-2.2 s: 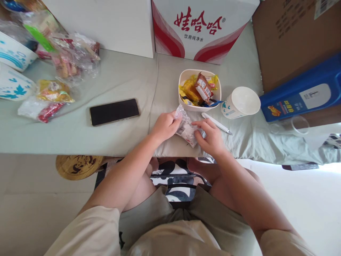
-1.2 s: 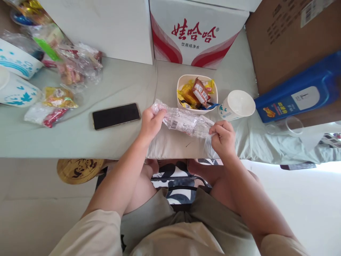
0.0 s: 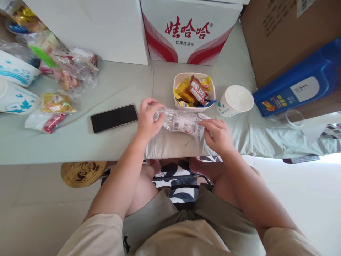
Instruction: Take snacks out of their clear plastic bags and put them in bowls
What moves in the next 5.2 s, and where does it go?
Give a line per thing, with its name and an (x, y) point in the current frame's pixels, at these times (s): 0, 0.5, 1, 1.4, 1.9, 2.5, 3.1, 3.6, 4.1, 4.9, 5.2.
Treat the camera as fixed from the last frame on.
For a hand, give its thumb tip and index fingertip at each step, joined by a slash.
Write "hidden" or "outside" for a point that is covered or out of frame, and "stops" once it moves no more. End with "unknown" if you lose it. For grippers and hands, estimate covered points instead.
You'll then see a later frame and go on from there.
red, white and blue snack packet: (183, 123) (186, 124) (188, 125) (188, 126) (188, 125) (186, 126) (186, 127) (184, 125) (177, 125) (186, 129) (181, 130)
clear plastic bag: (182, 122) (184, 124) (187, 124) (187, 125) (187, 124) (186, 125) (186, 126) (184, 125) (182, 127) (188, 130) (183, 134)
left hand: (163, 115)/(165, 109) (170, 124)/(171, 123) (174, 130)/(174, 126) (171, 127)/(171, 128) (171, 128)/(172, 127) (170, 127)/(171, 128) (171, 126)/(171, 128) (169, 119)/(169, 122) (163, 115)/(163, 118) (175, 130)/(174, 132) (164, 126)/(164, 129)
right hand: (205, 129)/(197, 124) (203, 127)/(200, 129) (204, 128)/(202, 127) (203, 128)/(201, 129) (202, 130)/(200, 131) (200, 132)/(198, 132) (198, 133)/(196, 133) (201, 131)/(200, 132) (195, 134)/(193, 128) (214, 127)/(211, 127) (202, 132)/(198, 130)

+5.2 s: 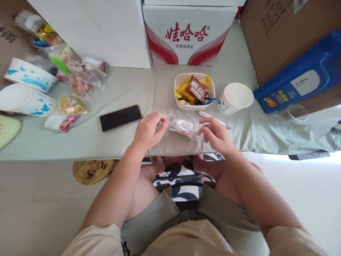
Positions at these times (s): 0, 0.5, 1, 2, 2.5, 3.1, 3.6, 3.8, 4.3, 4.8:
red, white and blue snack packet: (182, 127) (180, 131) (181, 130) (189, 118) (183, 115) (197, 110) (191, 93) stops
clear plastic bag: (183, 129) (179, 138) (178, 146) (182, 138) (175, 131) (175, 128) (180, 129) stops
left hand: (165, 122)/(165, 125) (166, 132)/(167, 131) (174, 137)/(172, 129) (173, 121)/(173, 121) (172, 106)/(169, 115) (168, 104)/(162, 114) (170, 106)/(165, 115) (169, 106)/(162, 116) (171, 108)/(164, 117) (175, 110)/(169, 118)
right hand: (202, 128)/(198, 126) (196, 133)/(192, 130) (190, 140)/(185, 135) (188, 126)/(189, 116) (187, 121)/(185, 112) (200, 112)/(196, 104) (199, 100)/(201, 96) (197, 102)/(199, 96) (200, 102)/(201, 97) (201, 101)/(200, 94)

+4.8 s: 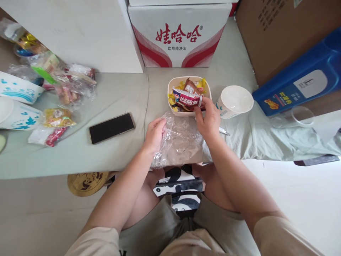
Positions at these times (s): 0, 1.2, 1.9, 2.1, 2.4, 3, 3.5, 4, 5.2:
clear plastic bag: (176, 139) (177, 143) (178, 143) (179, 144) (179, 143) (168, 139) (177, 135) (180, 135) (180, 129)
left hand: (168, 119)/(163, 128) (173, 122)/(166, 132) (178, 123)/(169, 134) (177, 123)/(169, 134) (176, 123)/(168, 134) (162, 117)/(158, 126) (177, 144)/(174, 134) (172, 155)/(175, 141) (144, 112)/(142, 122)
right hand: (197, 108)/(196, 100) (195, 116)/(194, 102) (193, 117)/(192, 103) (193, 118)/(189, 102) (194, 116)/(189, 104) (182, 155)/(175, 144) (193, 137)/(191, 138) (197, 134)/(195, 135) (217, 112)/(220, 115)

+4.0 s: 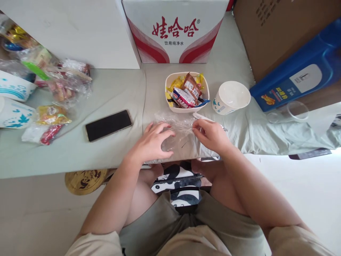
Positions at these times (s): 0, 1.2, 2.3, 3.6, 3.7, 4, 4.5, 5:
clear plastic bag: (177, 131) (177, 125) (180, 126) (180, 136) (183, 136) (179, 150) (191, 162) (185, 140)
left hand: (170, 151)/(173, 137) (141, 108)/(139, 118) (157, 124)/(156, 133) (164, 132)/(166, 124) (167, 132)/(168, 124) (177, 145)/(173, 135) (174, 138)/(172, 127) (184, 128)/(186, 123)
right hand: (194, 130)/(193, 131) (214, 108)/(217, 111) unknown

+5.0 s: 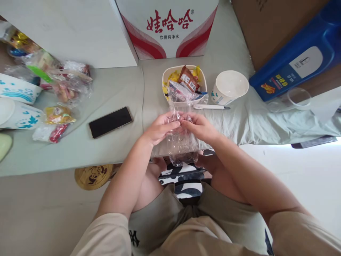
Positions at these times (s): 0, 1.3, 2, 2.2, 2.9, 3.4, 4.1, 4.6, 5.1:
clear plastic bag: (183, 132) (181, 131) (182, 120) (184, 119) (190, 108) (188, 108) (233, 80) (236, 85) (254, 63)
left hand: (181, 120)/(183, 116) (182, 127)/(181, 121) (180, 122)/(179, 117) (179, 120)/(178, 116) (184, 112)/(177, 107) (183, 112)/(174, 113) (229, 79)/(231, 71) (229, 85)/(228, 86) (175, 43)/(173, 60)
right hand: (178, 122)/(180, 124) (199, 103)/(190, 122) (186, 120)/(187, 116) (191, 116)/(189, 112) (197, 114)/(200, 113) (194, 109)/(193, 108) (179, 129)/(173, 131) (196, 108)/(192, 113) (241, 95)/(238, 104)

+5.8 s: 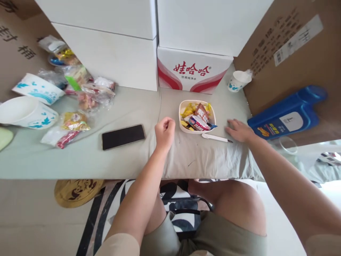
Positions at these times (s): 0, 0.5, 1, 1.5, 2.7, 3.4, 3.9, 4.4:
red and white snack in clear bag: (101, 93) (101, 93) (106, 97) (154, 111) (186, 146) (183, 133) (174, 143) (166, 153)
white paper bowl with blue leaf print: (29, 114) (29, 114) (29, 114) (29, 114) (29, 114) (29, 114) (29, 114) (44, 119)
left hand: (174, 122)/(173, 128) (152, 122)/(148, 130) (111, 129)/(106, 134) (118, 127)/(113, 137) (191, 142)/(186, 132) (184, 143)/(181, 126) unknown
right hand: (226, 127)/(227, 121) (183, 110)/(183, 111) (107, 109)/(104, 106) (154, 119)/(151, 114) (196, 148)/(197, 139) unknown

